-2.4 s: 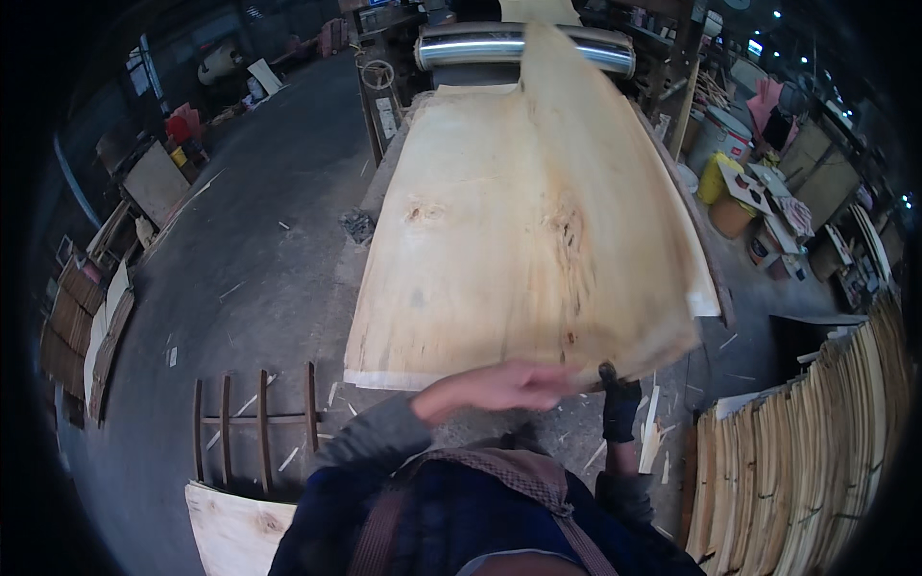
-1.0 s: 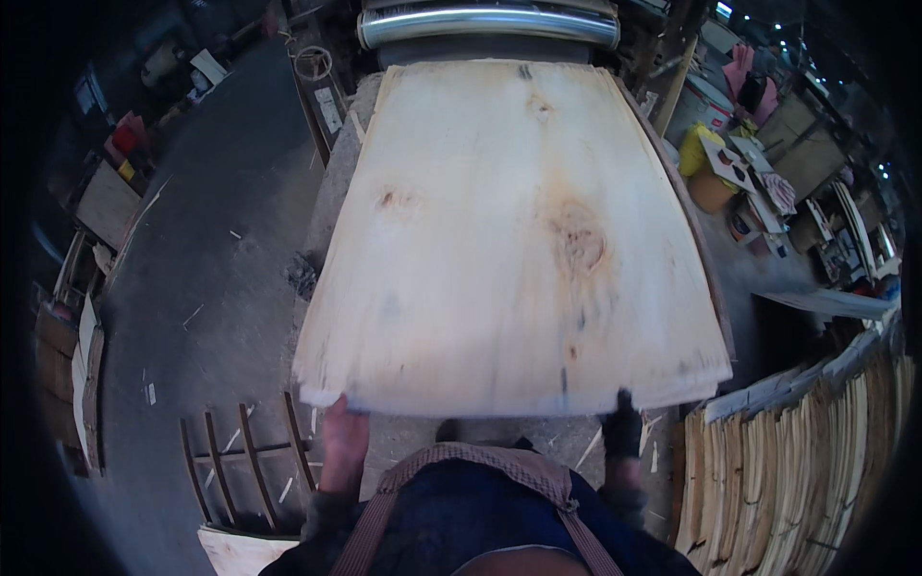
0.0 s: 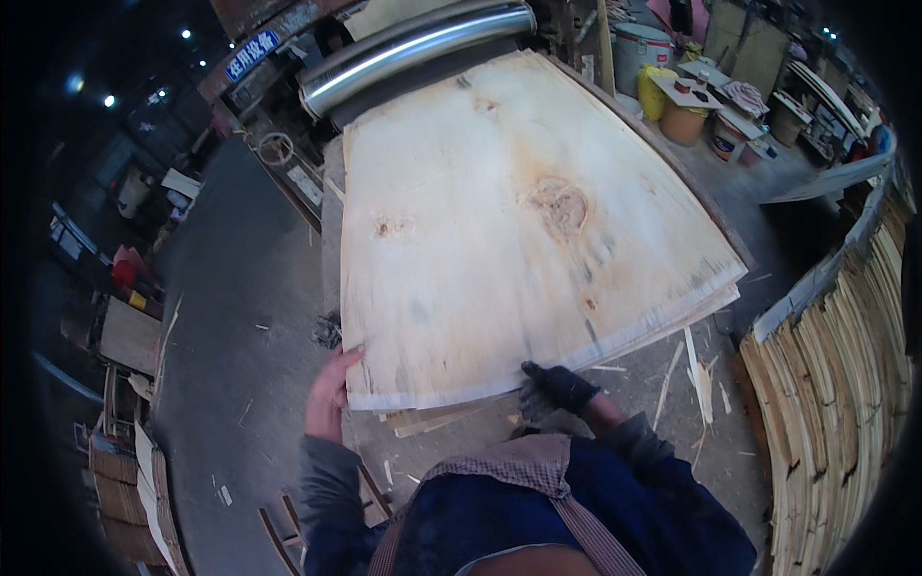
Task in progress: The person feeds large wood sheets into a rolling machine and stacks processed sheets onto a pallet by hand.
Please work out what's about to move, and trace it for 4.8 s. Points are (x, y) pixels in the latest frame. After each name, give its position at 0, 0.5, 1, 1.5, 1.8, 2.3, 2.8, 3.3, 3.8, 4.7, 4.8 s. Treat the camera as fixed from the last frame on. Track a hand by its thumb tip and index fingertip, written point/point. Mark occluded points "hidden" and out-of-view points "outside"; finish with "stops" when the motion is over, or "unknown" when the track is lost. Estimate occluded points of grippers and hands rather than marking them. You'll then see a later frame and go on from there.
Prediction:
pale veneer sheet with large knot: (497, 209) (705, 198) (553, 233) (351, 253) (421, 181) (451, 96) (401, 80) (401, 80) hidden hidden hidden
pale veneer sheet with large knot: hidden hidden hidden hidden hidden (485, 276) (485, 276) (444, 197) (448, 133) (386, 82) (386, 82)
pale veneer sheet with two knots: hidden hidden hidden hidden hidden hidden hidden hidden (503, 315) (444, 202) (436, 202)
left hand: (362, 348)/(365, 339) (634, 275)/(622, 257) (323, 397)/(324, 359) (368, 406)/(374, 387) (369, 355)/(374, 346) (392, 389)/(368, 381) (381, 385)/(370, 370) (335, 353)/(329, 329) (401, 378)/(375, 363) (357, 351)/(343, 320) (343, 346)/(326, 314)
right hand: (527, 364)/(523, 393) (541, 382)/(526, 389) (534, 397)/(520, 400) (557, 406)/(550, 403) (543, 353)/(545, 333) (470, 195)/(466, 203) (501, 319)/(488, 323) (585, 353)/(575, 367) (531, 216)/(528, 228) (572, 358)/(561, 374) (587, 355)/(580, 372)

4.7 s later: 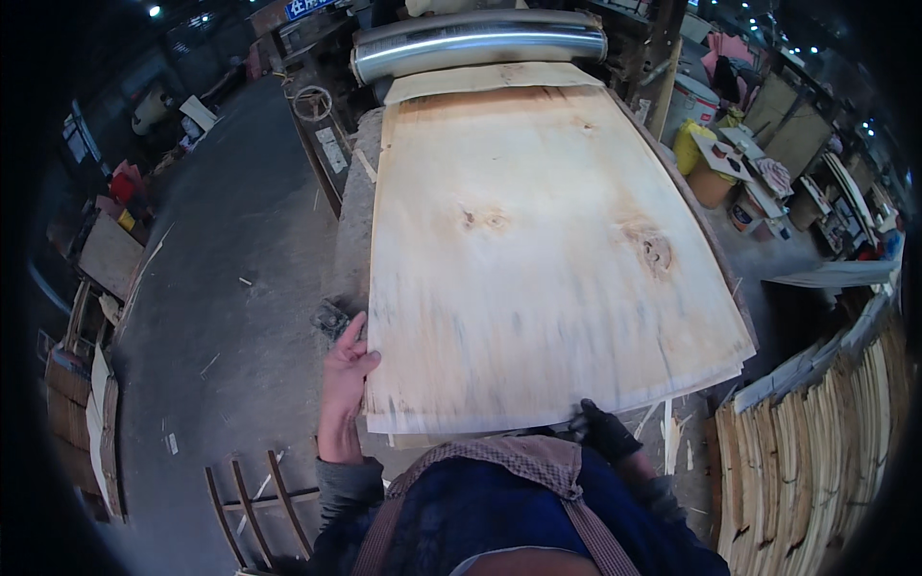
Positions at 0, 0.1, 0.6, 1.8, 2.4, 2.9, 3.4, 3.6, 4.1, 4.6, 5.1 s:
pale veneer sheet with two knots: (526, 230) (526, 231) (542, 164) (495, 70) hidden hidden hidden hidden hidden hidden hidden
pale veneer sheet with knot holes: hidden hidden (520, 365) (526, 222) (562, 141) (555, 87) (555, 87) (555, 87) hidden hidden hidden
pale veneer sheet with large knot: hidden hidden hidden hidden (529, 317) (529, 317) (530, 230) (542, 211) (539, 139) (501, 98) (501, 98)
tan veneer sheet with dark crack: hidden hidden hidden hidden hidden hidden hidden hidden (512, 318) (525, 237) (534, 210)
left hand: (378, 358)/(367, 319) (367, 351)/(352, 310) (405, 392)/(379, 371) (347, 370)/(344, 344) (399, 390)/(368, 374) (361, 382)/(357, 369) (346, 381)/(344, 359) (375, 378)/(366, 361) (408, 394)/(384, 374) (415, 375)/(402, 347) (376, 359)/(362, 334)
right hand: (586, 403)/(572, 416) (600, 402)/(589, 416) (574, 286)/(566, 295) (597, 395)/(585, 402) (572, 237)/(564, 235) (532, 376)/(518, 372) (587, 400)/(577, 411) (585, 368)/(580, 375) (546, 250)/(536, 249) (555, 397)/(539, 405) (598, 373)/(586, 376)

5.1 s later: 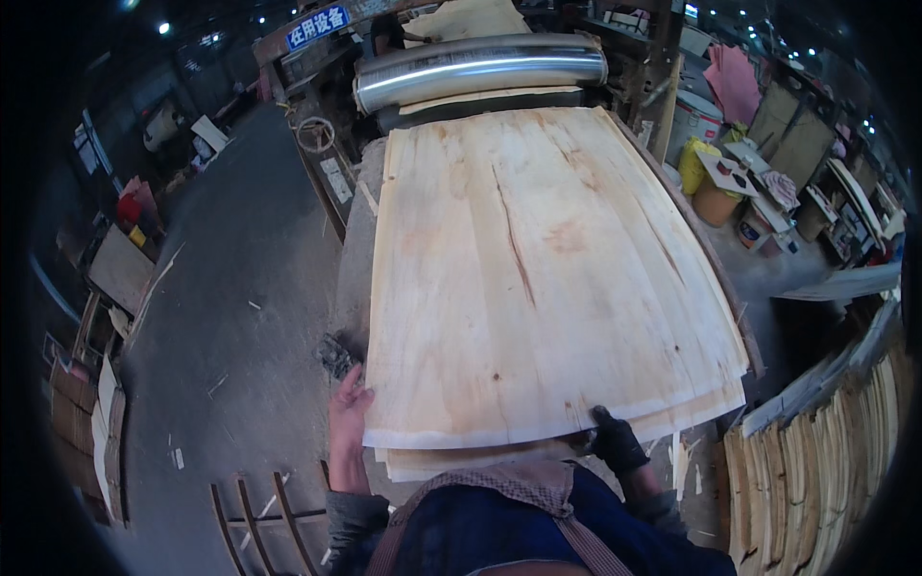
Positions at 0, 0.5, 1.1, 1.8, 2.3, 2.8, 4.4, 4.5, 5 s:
tan veneer sheet with dark crack: (526, 252) (536, 181) (497, 135) hidden hidden hidden hidden hidden hidden
tan veneer sheet with long crack: hidden (523, 353) (525, 284) (539, 220) (527, 167) (527, 167) hidden hidden hidden
white veneer sheet with small knots: hidden hidden hidden (532, 416) (532, 416) (527, 272) (476, 133) (476, 133) hidden
white veneer sheet with small knots: hidden hidden hidden hidden hidden hidden (510, 281) (509, 269) (519, 209)
left hand: (374, 395)/(361, 370) (412, 430)/(381, 410) (383, 410)/(380, 386) (406, 422)/(381, 403) (403, 423)/(386, 408) (386, 405)/(377, 371) (361, 406)/(353, 383) (342, 398)/(333, 375) (399, 423)/(369, 403)
right hand: (596, 409)/(585, 411) (557, 279)/(549, 279) (561, 441)/(550, 446) (586, 335)/(584, 351) (552, 329)/(540, 321) (578, 434)/(560, 448) (566, 439)/(548, 449) (580, 423)/(562, 432) (545, 309)/(539, 316)

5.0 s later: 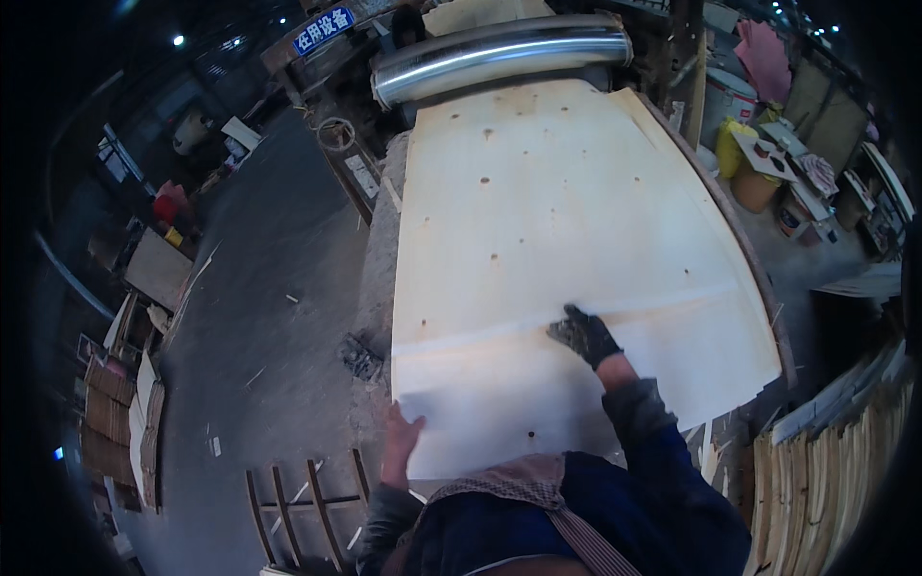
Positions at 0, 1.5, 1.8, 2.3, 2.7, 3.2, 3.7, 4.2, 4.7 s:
white veneer sheet with small knots: (540, 396) (546, 211) (543, 206) (549, 262) (537, 251) (527, 246) (463, 445) stops
left hand: (423, 417)/(395, 396) (407, 405)/(387, 383) (398, 413)/(395, 411) (417, 407)/(413, 397) (420, 398)/(417, 388) (425, 395)/(415, 385) (420, 508)/(410, 507) outside outside
right hand: (572, 307)/(566, 314) (569, 343)/(560, 349) (572, 341)/(565, 347) unknown

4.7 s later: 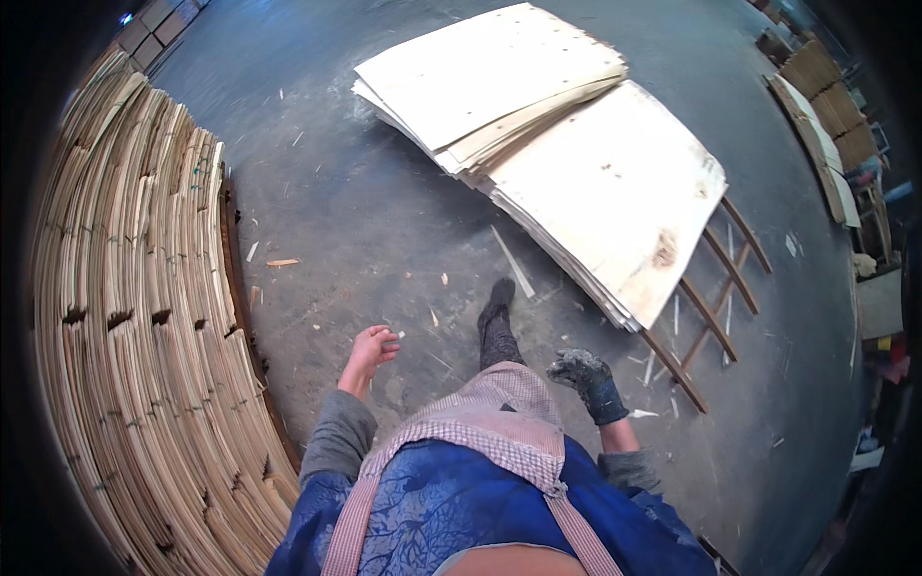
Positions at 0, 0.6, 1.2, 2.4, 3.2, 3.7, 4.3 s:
bunch of striped veneer sheets: (487, 72) (487, 72) (474, 91) (482, 65) (491, 56) (505, 88) (705, 568)
left hand: (385, 330)/(387, 326) (407, 167)/(407, 173) (425, 166)/(425, 170) (434, 119)/(437, 123) (362, 189)/(379, 204) (382, 256)/(393, 249) (500, 427)/(513, 426)
right hand: (567, 364)/(559, 355) (489, 170)/(484, 171) (476, 166)/(482, 172) (489, 171)/(487, 175) (516, 143)/(518, 148) (529, 252)/(529, 245) outside

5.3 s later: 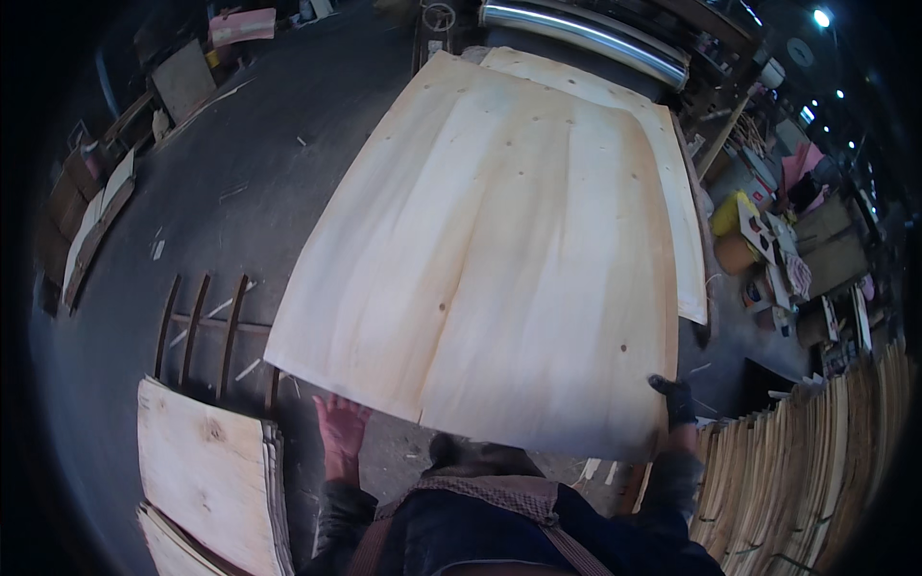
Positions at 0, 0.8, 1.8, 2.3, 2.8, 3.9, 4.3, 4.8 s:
bunch of striped veneer sheets: (511, 238) (584, 141) (340, 407) hidden hidden hidden hidden hidden
bunch of pale veneer sheets: (173, 550) (173, 550) (173, 550) (173, 550) outside outside outside outside
left hand: (326, 401)/(343, 389) (458, 235)/(463, 234) outside outside outside outside outside outside
right hand: (656, 378)/(651, 377) (682, 261)/(684, 264) (276, 540)/(268, 534) (264, 575)/(269, 573) outside outside outside outside

